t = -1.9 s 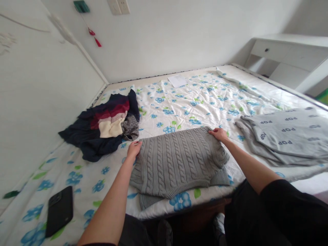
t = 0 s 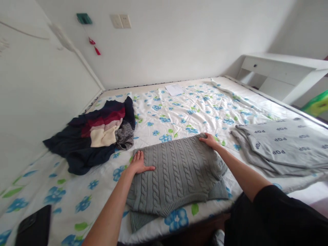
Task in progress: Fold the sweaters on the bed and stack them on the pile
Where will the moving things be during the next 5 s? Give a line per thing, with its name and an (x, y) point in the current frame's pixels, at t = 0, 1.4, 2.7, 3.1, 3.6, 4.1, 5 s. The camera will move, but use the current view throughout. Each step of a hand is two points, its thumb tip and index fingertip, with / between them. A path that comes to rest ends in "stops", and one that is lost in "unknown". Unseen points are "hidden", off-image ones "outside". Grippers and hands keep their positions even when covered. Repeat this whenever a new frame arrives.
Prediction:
left hand: (155, 168)/(142, 151) (150, 154)/(141, 147) (147, 152)/(141, 146) (136, 150)/(136, 149) (134, 145)/(132, 149) (142, 179)/(138, 175) (135, 224)/(120, 221)
right hand: (200, 138)/(201, 134) (173, 144)/(174, 136) (204, 134)/(206, 136) (202, 136)/(204, 139) (201, 137)/(204, 139) (208, 157)/(210, 156) (223, 183)/(233, 186)

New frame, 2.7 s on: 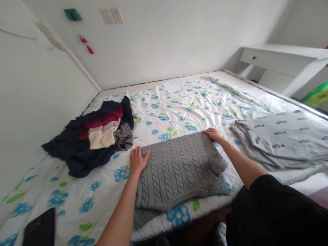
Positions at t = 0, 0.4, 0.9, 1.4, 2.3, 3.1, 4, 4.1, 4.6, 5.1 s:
gray cable-knit sweater vest: (178, 172) (173, 173) (171, 172) (172, 170) (176, 171) (174, 169) stops
left hand: (147, 151)/(140, 146) (136, 150)/(136, 149) (132, 146)/(131, 149) (142, 179)/(138, 175) (138, 223)/(122, 221) (164, 212)/(167, 198) (166, 211)/(168, 205) (163, 208)/(167, 204) (171, 218)/(170, 213) unknown
right hand: (203, 132)/(205, 133) (201, 134)/(203, 136) (200, 135)/(203, 137) (207, 154)/(209, 153) (223, 180)/(232, 182) (219, 181)/(211, 175) (204, 196)/(198, 192) (204, 192)/(198, 191) (202, 198)/(201, 196) (200, 187)/(200, 188)

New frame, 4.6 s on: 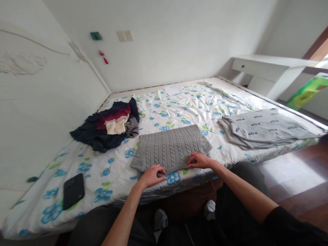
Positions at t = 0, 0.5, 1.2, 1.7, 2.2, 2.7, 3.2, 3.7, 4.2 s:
right hand: (189, 167)/(189, 166) (189, 162)/(189, 163) (191, 166)/(190, 165) (191, 166)/(190, 165) (191, 167)/(190, 166) (190, 168)/(189, 166) (163, 147)/(161, 139) (161, 141)/(162, 136) (192, 131)/(193, 127)

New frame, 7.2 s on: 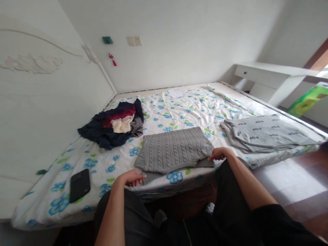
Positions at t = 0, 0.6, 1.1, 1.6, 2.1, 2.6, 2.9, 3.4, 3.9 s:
right hand: (209, 163)/(214, 160) (197, 166)/(193, 162) (197, 163)/(195, 163) (198, 161)/(197, 163) (198, 161)/(199, 163) (192, 149)/(189, 141) (192, 153)/(191, 145) (162, 142)/(162, 134) (180, 137)/(180, 132)

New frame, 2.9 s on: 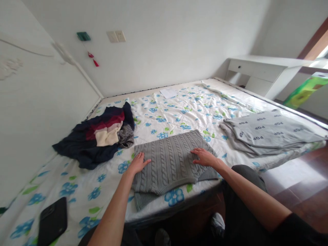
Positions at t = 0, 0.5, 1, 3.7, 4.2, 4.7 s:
gray cable-knit sweater vest: (172, 164) (172, 164) (172, 164) (272, 99) (268, 131) (268, 131)
left hand: (152, 159)/(145, 153) (153, 163)/(150, 152) (154, 163)/(150, 152) (258, 110)/(245, 107) (168, 169)/(164, 166) (132, 184)/(131, 185)
right hand: (193, 162)/(190, 152) (157, 152)/(157, 142) (178, 143)/(178, 137) outside (275, 143)/(277, 143) (176, 190)/(171, 184)

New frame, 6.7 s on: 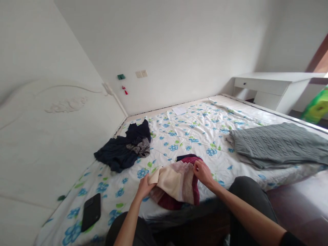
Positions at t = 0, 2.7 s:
cream, burgundy and navy striped sweater: (177, 182) (172, 158)
left hand: (153, 184)/(151, 176) (129, 125)/(124, 125)

